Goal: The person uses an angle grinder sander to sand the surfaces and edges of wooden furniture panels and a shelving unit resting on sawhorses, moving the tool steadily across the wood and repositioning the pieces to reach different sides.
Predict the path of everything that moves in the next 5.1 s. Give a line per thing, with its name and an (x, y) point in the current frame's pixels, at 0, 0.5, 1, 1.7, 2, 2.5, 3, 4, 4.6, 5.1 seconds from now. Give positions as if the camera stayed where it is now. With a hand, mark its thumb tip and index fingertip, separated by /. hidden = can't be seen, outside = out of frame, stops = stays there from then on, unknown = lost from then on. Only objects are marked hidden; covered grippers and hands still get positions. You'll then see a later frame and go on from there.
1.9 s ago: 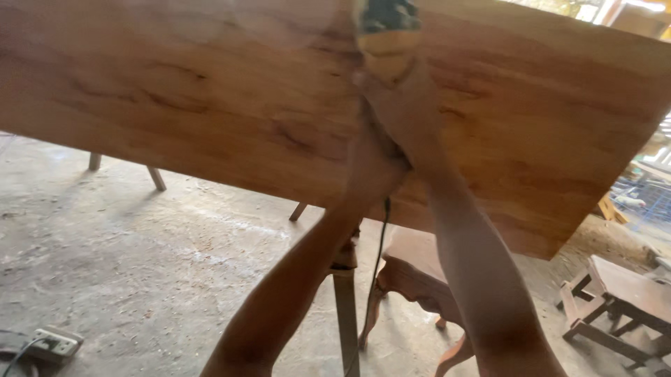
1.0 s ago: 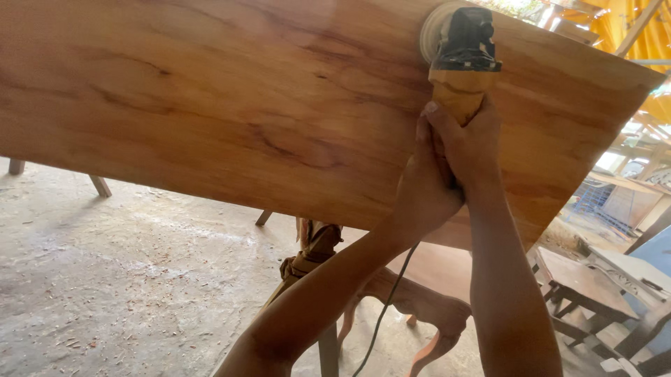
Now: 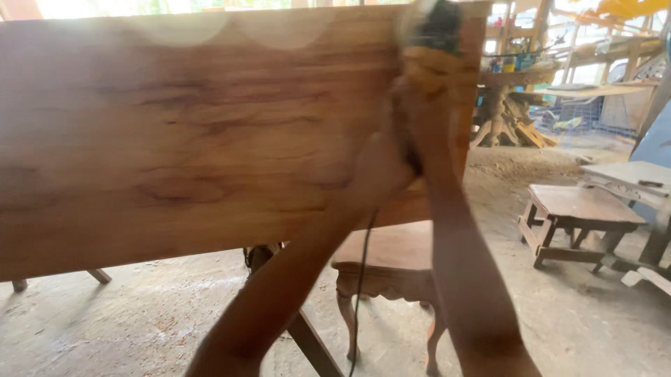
yellow corded angle grinder with sanding disc: (428, 65) (428, 52) (427, 63) (474, 70) (408, 64) (394, 52) (405, 54) (483, 61) (183, 68) (213, 60)
left hand: (427, 154)/(388, 84) (422, 149)/(383, 78) (427, 153)/(387, 82) (441, 156)/(416, 83) (418, 155)/(393, 94) (413, 146)/(367, 77) (416, 150)/(369, 85) (465, 151)/(430, 87) (260, 146)/(180, 117) (291, 137)/(208, 107)
right hand: (411, 79)/(409, 92) (405, 69)/(411, 72) (409, 75)/(413, 80) (436, 80)/(444, 86) (391, 80)/(404, 86) (378, 66)/(393, 65) (383, 80)/(395, 78) (460, 78)/(457, 87) (177, 99)/(207, 74) (207, 94)/(234, 68)

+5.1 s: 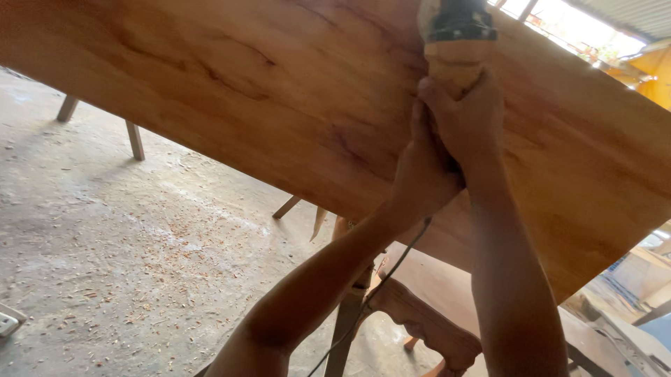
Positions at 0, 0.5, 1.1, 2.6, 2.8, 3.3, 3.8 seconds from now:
yellow corded angle grinder with sanding disc: (457, 58) (558, 102) outside (601, 137) (516, 89) (417, 16) (525, 89)
left hand: (476, 163)/(416, 91) (529, 193)/(478, 113) (384, 88)/(307, 19) (555, 215)/(518, 132) (494, 182)/(452, 105) (454, 134)/(394, 62) (519, 187)/(476, 111)
right hand: (427, 81)/(456, 71) (519, 118)/(517, 119) (320, 16)/outside (558, 141)/(561, 143) (465, 107)/(482, 106) (390, 50)/(406, 56) (491, 109)/(501, 102)

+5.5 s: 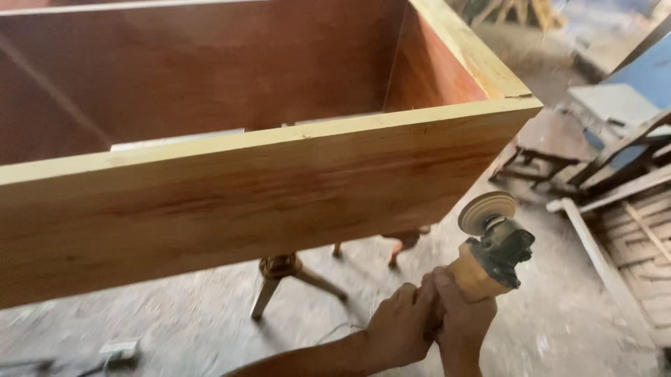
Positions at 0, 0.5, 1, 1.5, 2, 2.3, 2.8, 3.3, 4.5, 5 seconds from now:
yellow corded angle grinder with sanding disc: (482, 270) (556, 335) (568, 373) (525, 329) (354, 252) (323, 231) (324, 233) (394, 212) (404, 200) (390, 206)
left hand: (435, 329)/(427, 275) (364, 201)/(346, 151) unknown
right hand: (442, 275)/(446, 271) (532, 350)/(536, 313) outside/(549, 345) (496, 339)/(504, 309) (324, 260)/(335, 253) (302, 235)/(331, 206) (306, 237)/(328, 209) (359, 219)/(385, 200) (374, 208)/(398, 188) (360, 211)/(379, 194)

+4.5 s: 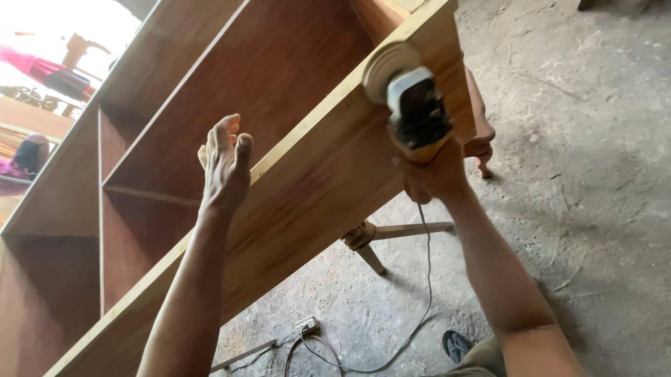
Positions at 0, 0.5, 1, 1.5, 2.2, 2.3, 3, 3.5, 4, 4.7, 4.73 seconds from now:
yellow corded angle grinder with sanding disc: (421, 136) (408, 151) (542, 132) (626, 170) (614, 91) (601, 86) (392, 240) (315, 275) (259, 288) (256, 235) (260, 230)
left hand: (243, 136)/(234, 117) (244, 140)/(232, 121) (239, 142)/(230, 125) (358, 150)/(314, 117) (620, 237)/(573, 149) (616, 238)/(578, 150) (452, 306)/(380, 280) (374, 308)/(312, 301) (306, 316)/(263, 302) (302, 254)/(284, 239) (305, 250)/(287, 235)
right hand: (396, 159)/(410, 127) (382, 171)/(392, 146) (502, 152)/(515, 134) (600, 193)/(592, 166) (591, 121)/(579, 101) (577, 123)/(562, 98) (391, 278)/(383, 250) (320, 313)/(313, 293) (257, 321)/(259, 291) (257, 269)/(254, 238) (261, 264)/(258, 234)

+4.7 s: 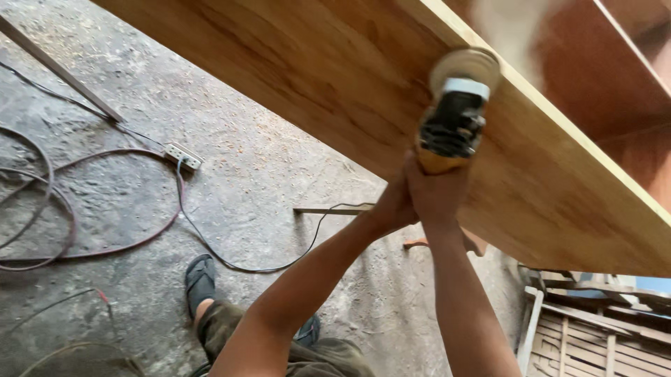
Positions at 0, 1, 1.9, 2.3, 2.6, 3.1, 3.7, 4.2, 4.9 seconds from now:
yellow corded angle grinder with sanding disc: (449, 140) (369, 76) (504, 176) (365, 56) (313, 4) (425, 105) (506, 157) (290, 9) (392, 75)
left hand: (440, 196)/(435, 165) (392, 148)/(383, 123) (470, 219)/(473, 184) (388, 136)/(367, 98) (371, 101)/(350, 68) (437, 175)/(422, 138) (465, 219)/(466, 170) (327, 101)/(309, 63) (405, 149)/(384, 105)
right hand: (410, 153)/(444, 140) (335, 102)/(380, 71) (458, 179)/(480, 172) (324, 88)/(376, 48) (288, 50)/(335, 15) (390, 128)/(440, 102) (452, 164)/(485, 157) (238, 32)/outside (348, 96)/(400, 65)

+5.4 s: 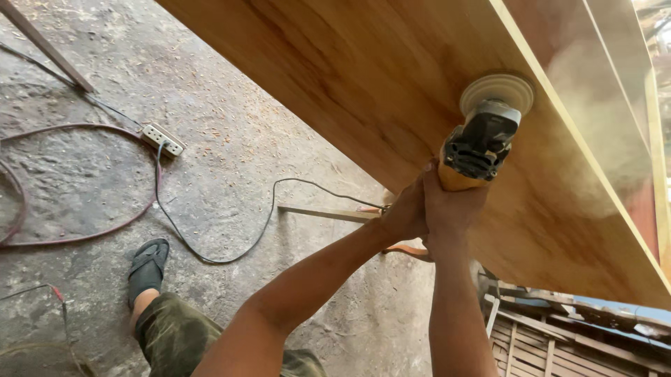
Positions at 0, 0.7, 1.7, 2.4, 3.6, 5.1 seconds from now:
yellow corded angle grinder with sanding disc: (472, 159) (466, 137) outside (438, 118) (494, 203) (414, 95)
left hand: (454, 209)/(443, 160) (441, 180)/(445, 147) (389, 100)/(374, 58) (430, 182)/(417, 143) (477, 238)/(475, 204) (414, 158)/(407, 129)
right hand: (431, 165)/(463, 157) (421, 144)/(455, 137) (314, 20)/outside (399, 131)/(452, 111) (464, 202)/(492, 197) (385, 117)/(433, 105)

